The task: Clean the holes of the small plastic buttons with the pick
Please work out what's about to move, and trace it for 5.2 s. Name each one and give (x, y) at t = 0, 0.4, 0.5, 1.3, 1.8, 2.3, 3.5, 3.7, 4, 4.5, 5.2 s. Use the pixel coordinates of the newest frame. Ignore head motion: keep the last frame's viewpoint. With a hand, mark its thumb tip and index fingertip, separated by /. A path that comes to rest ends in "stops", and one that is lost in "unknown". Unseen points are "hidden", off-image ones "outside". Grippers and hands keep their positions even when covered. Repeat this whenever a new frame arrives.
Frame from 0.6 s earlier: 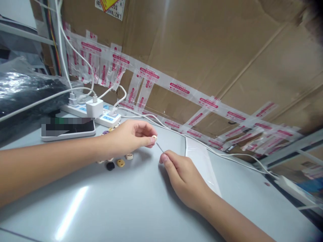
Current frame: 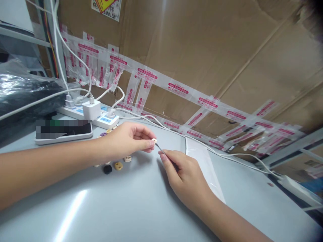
cream two-hole plastic button: (153, 141) (155, 142) (154, 143) (154, 141) (158, 142) (154, 144) (157, 140) (148, 148) (146, 148) (147, 162) (145, 156)
small screwdriver pick with red and purple handle: (162, 151) (160, 151) (159, 151) (161, 150) (164, 152) (161, 151) (161, 148) (153, 157) (152, 158) (169, 163) (171, 161)
left hand: (157, 144)/(155, 142) (160, 146)/(155, 143) (160, 148)/(154, 144) (158, 145)/(154, 144) (167, 153)/(161, 146) (163, 155)/(157, 150) (167, 142)/(161, 139) (159, 148)/(155, 147) (156, 149)/(153, 147) (162, 162)/(162, 160) (152, 153)/(156, 153)
right hand: (163, 157)/(163, 169) (164, 158)/(157, 159) (164, 159)/(157, 159) (163, 157)/(162, 171) (165, 162)/(163, 169) (156, 162)/(160, 166) (166, 155)/(162, 165) (162, 166)/(155, 172) (159, 169)/(153, 173) (157, 159)/(155, 166) (164, 160)/(160, 165)

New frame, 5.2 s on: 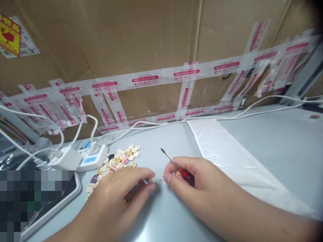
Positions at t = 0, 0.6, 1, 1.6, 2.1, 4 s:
cream two-hole plastic button: (150, 180) (154, 191) (154, 191) (154, 191) (154, 191) hidden
small white button insert: (163, 179) (166, 183) (166, 183) (166, 183) (166, 183) (175, 200)
small screwdriver pick with red and purple handle: (182, 171) (180, 160) (164, 164) stops
left hand: (150, 183)/(154, 179) (144, 183)/(151, 152) (130, 181)/(125, 130) (183, 139)/(184, 128) unknown
right hand: (171, 178)/(170, 189) (169, 165)/(168, 170) (174, 150)/(171, 120) (226, 129)/(228, 120) (226, 130)/(227, 121) (178, 205)/(176, 205)

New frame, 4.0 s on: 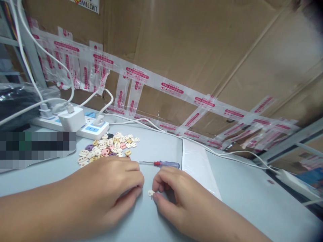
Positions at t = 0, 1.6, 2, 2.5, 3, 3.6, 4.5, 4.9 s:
cream two-hole plastic button: hidden (142, 177) (138, 185) stops
small white button insert: (151, 194) (158, 180) (154, 175) (158, 163) (161, 166) (158, 170) hidden hidden
right hand: (159, 196)/(157, 195) (155, 179)/(161, 178) (156, 182)/(155, 176) (157, 166)/(160, 166) (158, 168)/(159, 171) (158, 172)/(160, 176) (159, 172)/(155, 172) (161, 167)/(157, 168)

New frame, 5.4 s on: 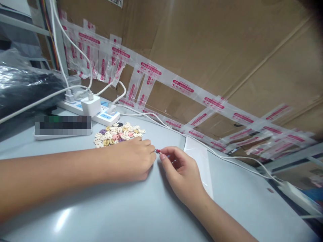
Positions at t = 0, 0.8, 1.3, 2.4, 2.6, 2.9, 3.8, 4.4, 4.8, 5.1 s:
cream two-hole plastic button: (142, 165) (142, 165) (142, 165) hidden hidden hidden hidden hidden (151, 151) (159, 145)
small white button insert: (160, 154) (161, 153) (160, 153) (160, 152) (161, 151) (161, 151) (163, 150) (162, 151) (164, 151) (166, 150)
left hand: (149, 164)/(146, 164) (150, 163)/(147, 165) (149, 153)/(148, 154) (158, 152)/(155, 151) (158, 151)/(156, 150) (158, 151)/(155, 150) (140, 161)/(143, 170) (136, 158)/(137, 164) (155, 154)/(152, 153) (163, 148)/(160, 146)
right hand: (163, 156)/(160, 156) (163, 155)/(160, 154) (162, 154)/(160, 154) (162, 154)/(160, 155) (163, 153)/(163, 154) (162, 153)/(162, 155) (164, 151)/(165, 152) (163, 153)/(163, 154) (165, 153)/(164, 151) (167, 152)/(162, 148)

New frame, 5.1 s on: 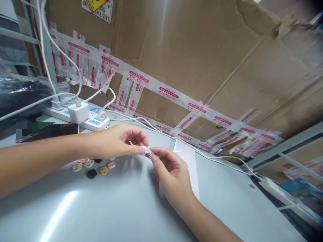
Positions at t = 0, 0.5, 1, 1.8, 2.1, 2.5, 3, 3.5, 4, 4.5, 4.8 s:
cream two-hole plastic button: (143, 149) (147, 153) (149, 154) (149, 153) (151, 154) (150, 156) (150, 157) (151, 158) (149, 164) (149, 162) (148, 165)
left hand: (148, 151)/(146, 150) (150, 157)/(148, 155) (151, 159)/(149, 154) (151, 157)/(148, 151) (150, 161)/(148, 158) (154, 161)/(149, 158) (156, 164)/(150, 157) (155, 165)/(152, 157) (147, 171)/(155, 169) (150, 166)/(154, 164) (152, 169)/(151, 168)
right hand: (152, 155)/(149, 152) (155, 156)/(155, 156) (154, 156)/(152, 155) (157, 154)/(156, 154) (155, 153)/(155, 154) (153, 155)/(151, 156) (153, 156)/(152, 155) (155, 157)/(152, 153) (152, 163)/(154, 152) (153, 162)/(153, 155) (148, 165)/(149, 160)

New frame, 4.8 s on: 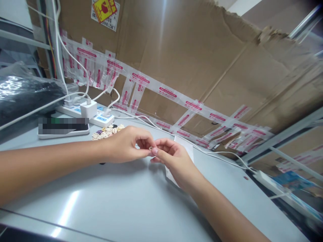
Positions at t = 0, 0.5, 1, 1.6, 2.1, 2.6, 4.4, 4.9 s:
long white plastic bag: (184, 151) (184, 151) (179, 156) (180, 154) (179, 152) (180, 151) (180, 163) (180, 163)
left hand: (155, 153)/(153, 153) (140, 142)/(150, 139) (143, 151)/(150, 152) (143, 154)/(148, 157) stops
right hand: (151, 148)/(152, 147) (177, 170)/(181, 180) (181, 180)/(171, 180) (179, 172)/(171, 175) (178, 170)/(169, 168) (177, 172)/(170, 170) unknown

